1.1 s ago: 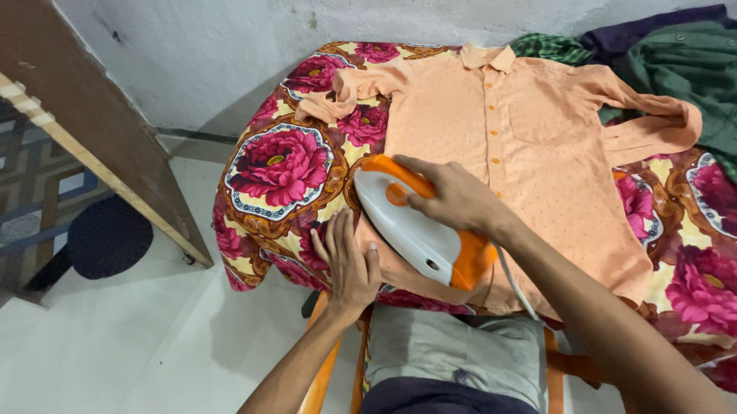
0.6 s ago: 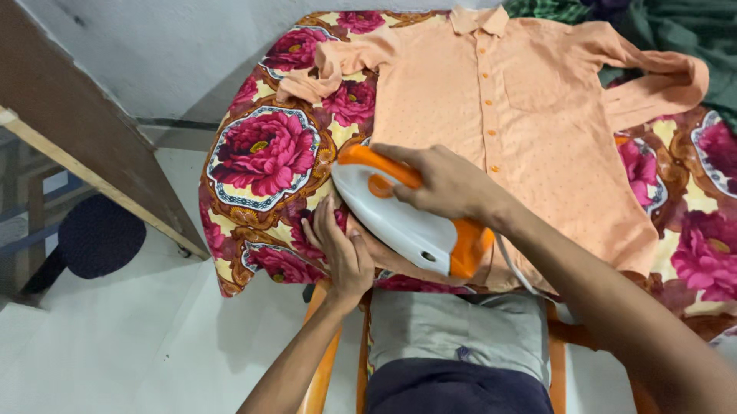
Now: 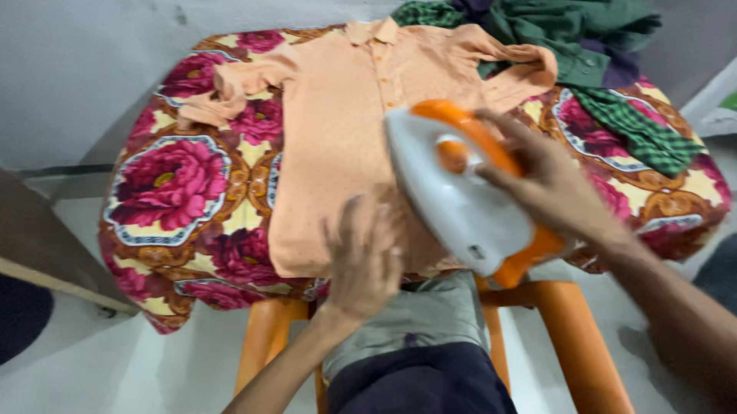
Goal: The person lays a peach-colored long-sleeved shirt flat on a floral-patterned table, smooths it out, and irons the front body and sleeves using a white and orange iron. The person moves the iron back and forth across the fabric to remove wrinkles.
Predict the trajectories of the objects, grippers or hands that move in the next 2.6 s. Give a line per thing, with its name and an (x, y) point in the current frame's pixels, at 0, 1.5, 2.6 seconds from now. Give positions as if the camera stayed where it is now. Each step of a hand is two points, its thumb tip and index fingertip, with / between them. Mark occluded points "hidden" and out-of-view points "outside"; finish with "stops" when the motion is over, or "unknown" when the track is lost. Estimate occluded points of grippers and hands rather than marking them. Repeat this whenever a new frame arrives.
white and orange iron: (472, 193) (461, 185) (449, 162)
left hand: (396, 248)/(382, 205) (424, 197)/(418, 169) (407, 183)/(396, 158)
right hand: (478, 176)/(480, 115) (454, 155)/(458, 117) (432, 134)/(434, 96)

